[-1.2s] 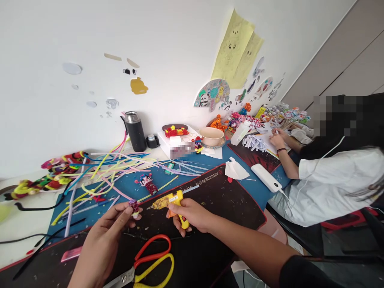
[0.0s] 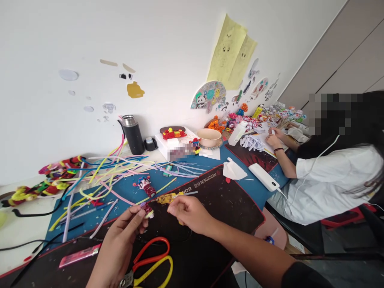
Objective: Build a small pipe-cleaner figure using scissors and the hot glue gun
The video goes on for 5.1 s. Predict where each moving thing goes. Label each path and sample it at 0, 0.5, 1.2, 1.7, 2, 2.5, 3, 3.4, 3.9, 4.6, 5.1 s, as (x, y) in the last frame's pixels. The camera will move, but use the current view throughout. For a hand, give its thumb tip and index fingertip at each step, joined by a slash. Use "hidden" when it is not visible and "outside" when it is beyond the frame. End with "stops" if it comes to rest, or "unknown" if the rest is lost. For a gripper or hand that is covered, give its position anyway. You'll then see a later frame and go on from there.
magenta pipe-cleaner figure with headdress: (146, 187) (146, 187) (146, 187) (148, 183) (143, 179) (142, 199) (143, 200) (145, 199) stops
small magenta pipe-cleaner arm with cream tip: (148, 210) (154, 209) (169, 198) (168, 202) (167, 201) (155, 202) stops
left hand: (147, 210)/(144, 211) (155, 210)/(152, 213) (147, 187)/(141, 200) (152, 186)/(146, 194) (148, 183)/(144, 191) (147, 205)/(140, 208) (146, 207)/(138, 210) (149, 207)/(142, 210) stops
right hand: (168, 208)/(170, 213) (155, 213)/(158, 211) (171, 197)/(174, 201) (170, 201)/(172, 205) (169, 200)/(172, 204) (156, 205)/(160, 206) (154, 206)/(158, 206) (154, 207)/(158, 208) (152, 209)/(157, 209) (148, 215)/(151, 202) (150, 212)/(150, 203)

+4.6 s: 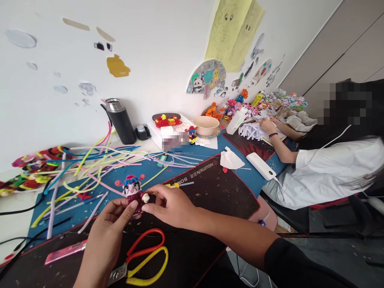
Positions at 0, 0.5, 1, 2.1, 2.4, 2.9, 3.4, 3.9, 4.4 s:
small magenta pipe-cleaner arm with cream tip: (144, 198) (146, 198) (148, 196) (146, 195) (146, 195) (148, 194) (149, 194) stops
left hand: (139, 200)/(131, 203) (141, 201)/(135, 203) (144, 200)/(135, 202) (141, 200)/(133, 201) (141, 200)/(133, 202) (142, 200)/(134, 201) (143, 199)/(134, 201) (148, 200)/(137, 202) (150, 201)/(139, 202)
right hand: (140, 209)/(143, 195) (142, 206)/(142, 196) (143, 203)/(145, 202) (144, 199)/(144, 195) (144, 199)/(145, 198) (146, 198)/(146, 201) (145, 201)/(143, 190) (146, 199)/(145, 200) (148, 199)/(153, 207)

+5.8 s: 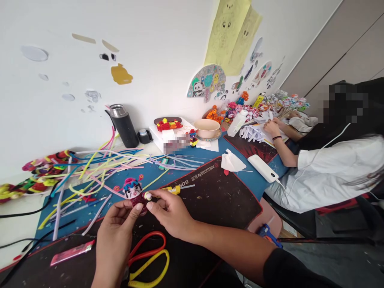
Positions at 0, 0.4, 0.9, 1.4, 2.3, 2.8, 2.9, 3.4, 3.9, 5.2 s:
magenta pipe-cleaner figure with headdress: (134, 193) (135, 193) (137, 194) (137, 194) (137, 193) (136, 191) (136, 191) (136, 192) (136, 191) (124, 189)
small magenta pipe-cleaner arm with cream tip: (146, 196) (146, 197) (149, 197) (149, 196) (150, 196) (149, 193) (149, 194) (148, 195) (148, 194) (137, 190)
left hand: (142, 201)/(133, 203) (143, 202)/(134, 203) (144, 202)/(136, 203) (144, 201)/(136, 203) (145, 203)/(137, 202) (143, 203)/(136, 202) (144, 203)/(136, 202) (145, 203)/(136, 203) (145, 203)/(136, 202) (132, 198)/(123, 200)
right hand: (144, 205)/(142, 196) (146, 201)/(144, 201) (148, 199)/(146, 203) (147, 198)/(145, 203) (146, 200)/(144, 197) (146, 199)/(147, 197) (146, 200)/(146, 197) (145, 203)/(145, 197) (145, 203)/(145, 197) (185, 190)/(178, 195)

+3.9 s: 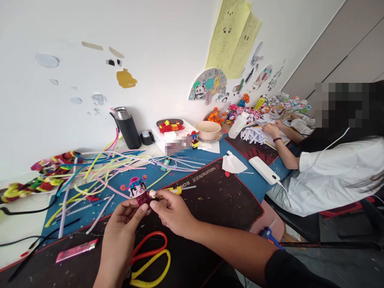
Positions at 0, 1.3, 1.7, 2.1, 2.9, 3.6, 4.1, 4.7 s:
magenta pipe-cleaner figure with headdress: (139, 191) (127, 189) (136, 182) (140, 178) (140, 183) stops
small magenta pipe-cleaner arm with cream tip: (151, 194) (140, 190) (146, 184) (148, 180) hidden hidden hidden hidden
small magenta pipe-cleaner arm with cream tip: hidden hidden hidden hidden (124, 214) (124, 214) (124, 214) (116, 211)
left hand: (148, 203)/(139, 202) (135, 198)/(126, 200) (141, 188)/(129, 190) (143, 181)/(134, 185) unknown
right hand: (148, 202)/(147, 197) (186, 191)/(180, 196) (185, 193)/(179, 200) (185, 195)/(178, 202) (183, 197)/(177, 205) (179, 199)/(176, 205) (179, 199)/(176, 205) (178, 196)/(178, 202)

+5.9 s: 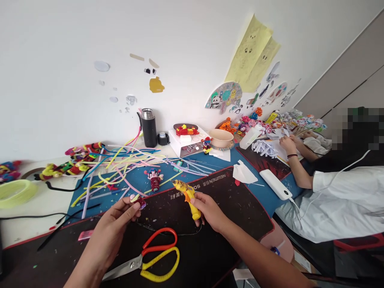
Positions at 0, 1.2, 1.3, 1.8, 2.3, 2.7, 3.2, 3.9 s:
yellow hot glue gun: (189, 194) (176, 193) (176, 194) (179, 196) (177, 198) stops
small magenta pipe-cleaner arm with cream tip: (138, 201) (138, 188) (138, 188) (142, 188) (146, 190) stops
left hand: (142, 202)/(135, 202) (145, 188)/(137, 189) (145, 188)/(137, 189) (148, 188)/(141, 190) (152, 190)/(143, 192) stops
right hand: (188, 198)/(190, 204) (177, 194)/(167, 204) (175, 196)/(166, 206) (176, 196)/(171, 209) (173, 200)/(174, 216) (170, 201)/(172, 216) (170, 200)/(174, 217) (168, 203)/(175, 219)

